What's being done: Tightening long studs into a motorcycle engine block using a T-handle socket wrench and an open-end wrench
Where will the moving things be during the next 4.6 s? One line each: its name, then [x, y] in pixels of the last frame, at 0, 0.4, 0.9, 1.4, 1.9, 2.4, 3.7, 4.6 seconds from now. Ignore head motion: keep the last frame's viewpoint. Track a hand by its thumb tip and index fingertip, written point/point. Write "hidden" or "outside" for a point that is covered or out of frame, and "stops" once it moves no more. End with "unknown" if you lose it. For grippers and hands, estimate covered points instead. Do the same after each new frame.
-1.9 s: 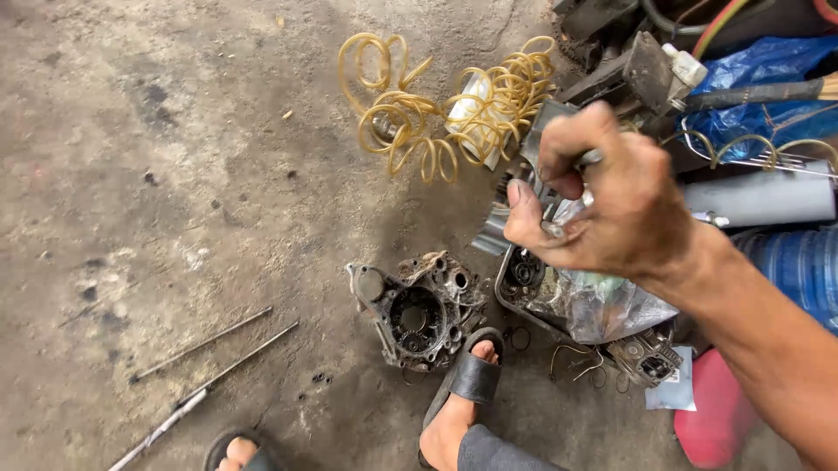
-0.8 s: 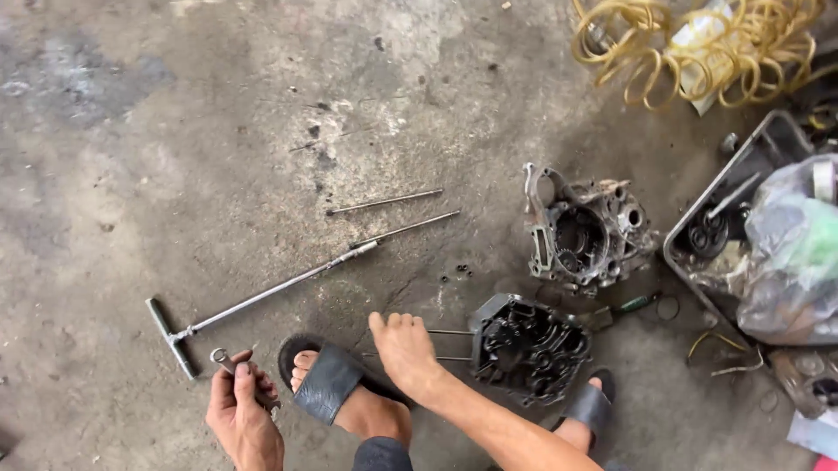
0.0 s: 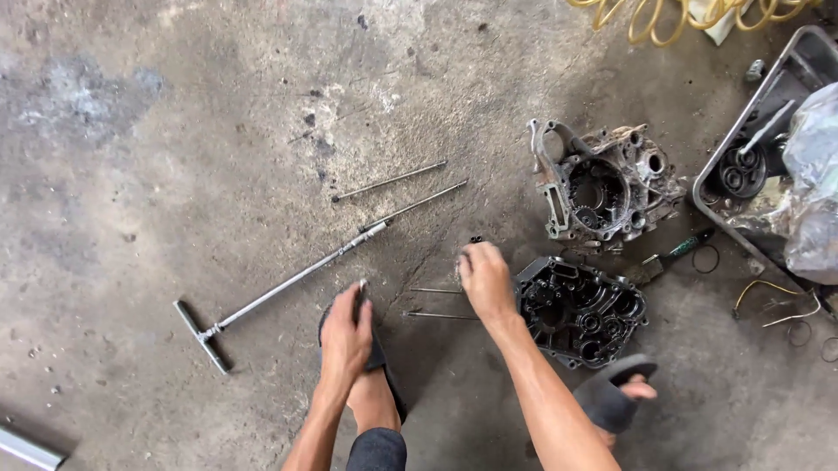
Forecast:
small combination wrench: [361, 287] [319, 282] [327, 279] stops
small dark nut: hidden [479, 242] [408, 316] [403, 292] [405, 290] stops
left hand: [368, 303]/[361, 286] [372, 283]/[366, 261] [406, 324]/[411, 312] [403, 290]/[406, 292] [406, 285]/[407, 293] [410, 291]/[410, 281] [414, 296]/[409, 284] [411, 285]/[406, 285]
right hand: [461, 258]/[461, 251] [479, 245]/[481, 239] [407, 321]/[409, 314] [433, 318]/[438, 306] [445, 320]/[449, 308] [438, 325]/[441, 314] [434, 329]/[436, 319] [431, 327]/[432, 317]

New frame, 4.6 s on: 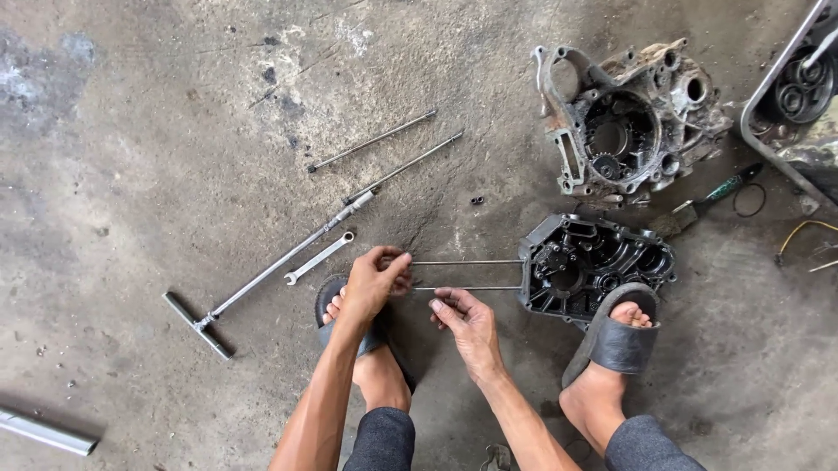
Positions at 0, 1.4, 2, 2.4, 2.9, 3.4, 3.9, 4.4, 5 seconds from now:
left hand: [411, 257]/[406, 256] [410, 251]/[415, 273] [424, 268]/[416, 257] [404, 276]/[400, 249] [398, 274]/[401, 267] [403, 258]/[409, 269] [415, 263]/[414, 250] [408, 258]/[410, 256] [412, 267]/[408, 253]
right hand: [434, 304]/[436, 292] [436, 300]/[438, 289] [436, 301]/[438, 288] [433, 294]/[436, 283] [407, 278]/[411, 273] [416, 269]/[412, 254] [416, 267]/[413, 257] stops

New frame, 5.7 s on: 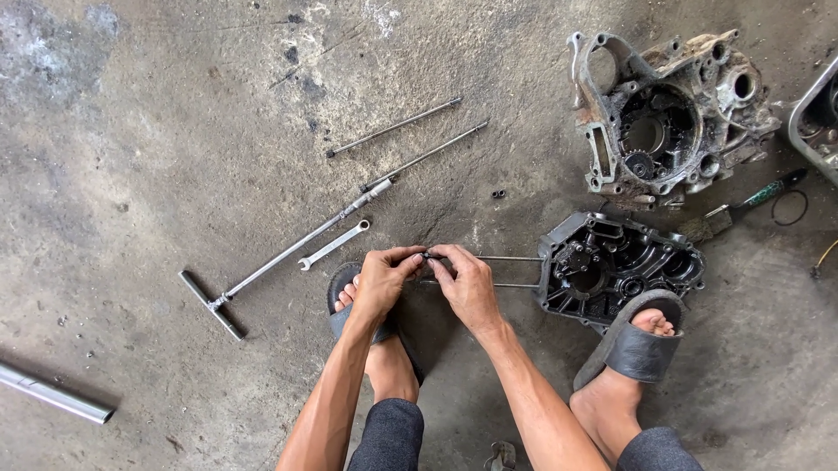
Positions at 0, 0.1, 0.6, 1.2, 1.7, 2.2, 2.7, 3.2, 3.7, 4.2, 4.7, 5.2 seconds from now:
T-handle socket wrench: [302, 242] [302, 242] [302, 242] [302, 242] [302, 242] [302, 242] [307, 246] [265, 257] [285, 283] [297, 279] [301, 270] [302, 271]
small combination wrench: [334, 245] [334, 245] [334, 245] [334, 245] [334, 245] [334, 245] [322, 248] [435, 305] [430, 289] [429, 287] stops
left hand: [425, 254]/[427, 243] [426, 254]/[427, 243] [408, 236]/[408, 221] [423, 253]/[420, 245] [427, 249]/[423, 248] [406, 251]/[403, 243] [227, 298]/[218, 287] [107, 328]/[150, 302] [158, 274]/[183, 286] [179, 261]/[201, 277] [184, 245]/[204, 261] [189, 247]/[208, 264]
right hand: [430, 260]/[427, 253] [430, 260]/[427, 253] [430, 260]/[427, 252] [431, 260]/[426, 252] [431, 259]/[427, 252] [422, 264]/[420, 249] [343, 245]/[345, 242] [424, 317]/[432, 321] [421, 303]/[434, 288] [421, 302]/[434, 288] [420, 298]/[432, 302] [421, 292]/[433, 299]

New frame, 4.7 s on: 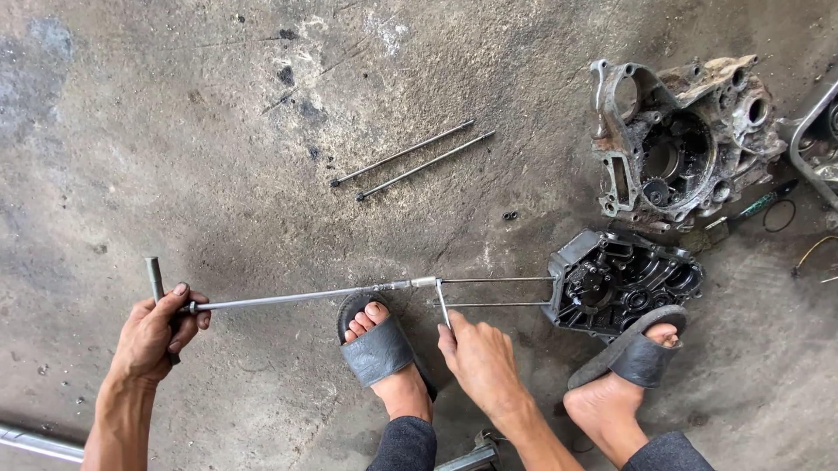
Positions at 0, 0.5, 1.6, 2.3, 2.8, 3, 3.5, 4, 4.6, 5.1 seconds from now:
small combination wrench: [446, 314] [447, 312] [456, 308] [451, 308] [451, 315] [450, 315] [450, 314] [450, 313] [453, 298] [466, 246]
left hand: [182, 287]/[206, 301] [187, 288]/[210, 304] [168, 270]/[185, 288] [164, 293]/[185, 315] [169, 289]/[187, 312] [171, 287]/[190, 311] [175, 276]/[189, 302] [173, 267]/[188, 291] [170, 262]/[188, 280] [164, 266]/[177, 287]
right hand: [442, 329]/[452, 331] [444, 325]/[455, 328] [453, 316]/[467, 332] [449, 334]/[449, 315] [448, 345]/[449, 324] [448, 345]/[448, 326] [447, 340]/[446, 322] [448, 339]/[447, 320] [441, 298]/[446, 291] [449, 213]/[435, 256]

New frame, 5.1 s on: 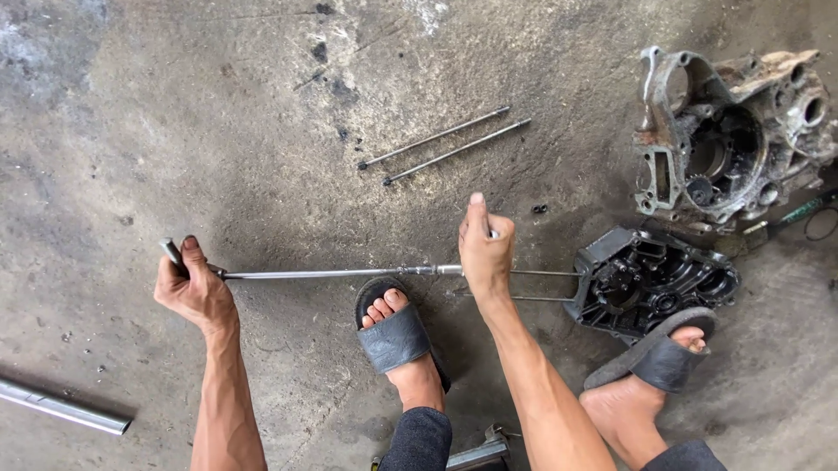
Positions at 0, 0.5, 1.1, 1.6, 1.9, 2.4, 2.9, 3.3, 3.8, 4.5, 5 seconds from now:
T-handle socket wrench: [327, 273] [326, 270] [324, 279] [312, 282] [317, 290] [318, 295] [316, 302] [311, 291] [277, 288] [300, 285] [309, 294]
small combination wrench: [491, 237] [487, 220] [512, 288] [472, 325] [473, 330] [479, 338] [486, 340] [487, 334] [486, 330] [489, 321] [487, 323]
long steel stud: [534, 272] [534, 272] [534, 272] [560, 273] [558, 278] [558, 286] [570, 288] [583, 282] [595, 282] [593, 276] [570, 272]
left hand: [186, 240]/[198, 262] [179, 243]/[198, 268] [185, 242]/[205, 254] [156, 250]/[183, 265] [161, 255]/[188, 265] [144, 267]/[177, 273] [117, 323]/[150, 309] [117, 272]/[151, 262] [147, 284]/[157, 285] [174, 240]/[189, 275] [150, 258]/[185, 277]
right hand: [475, 202]/[459, 244] [475, 182]/[469, 229] [487, 285]/[490, 269] [465, 271]/[456, 274] [467, 275]/[453, 281] [474, 283]/[461, 293] [481, 286]/[472, 302] [490, 274]/[480, 297] [486, 272]/[469, 276] [494, 267]/[476, 271] [482, 268]/[474, 276]

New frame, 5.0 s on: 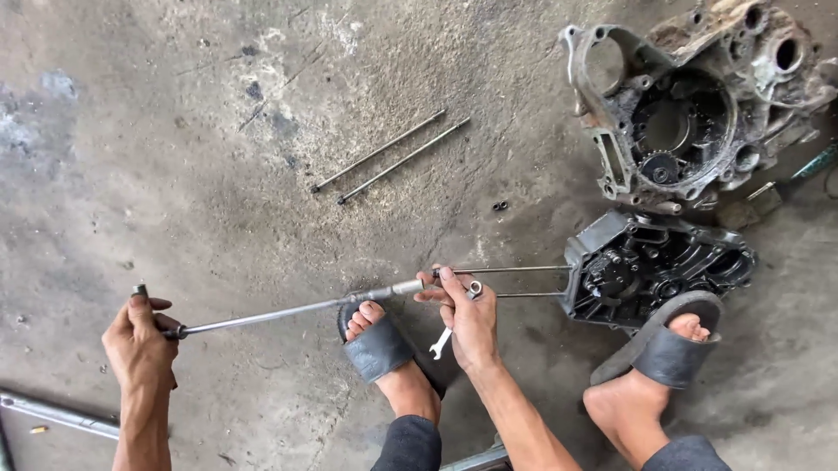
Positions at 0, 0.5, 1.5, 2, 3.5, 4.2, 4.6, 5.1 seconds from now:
T-handle socket wrench: [291, 311] [304, 306] [294, 292] [294, 296] [302, 278] [297, 277] [297, 277] [290, 280]
small combination wrench: [452, 326] [451, 334] [449, 333] [450, 330] [437, 291] [445, 266] [446, 239] [440, 242]
long steel stud: [505, 270] [500, 277] [499, 275] [499, 274] [480, 267] stops
left hand: [135, 296]/[171, 308] [144, 284]/[177, 298] [104, 302]/[132, 278] [74, 289]/[146, 288] [135, 273]/[142, 283] [123, 283]/[160, 295] [126, 283]/[161, 295] [113, 281]/[160, 300]
right hand: [441, 271]/[436, 280] [440, 282]/[432, 280] [438, 281]/[436, 288] [439, 279]/[434, 282] [439, 294]/[430, 286] [420, 224]/[424, 278] [422, 212]/[418, 261] [412, 212]/[418, 258]

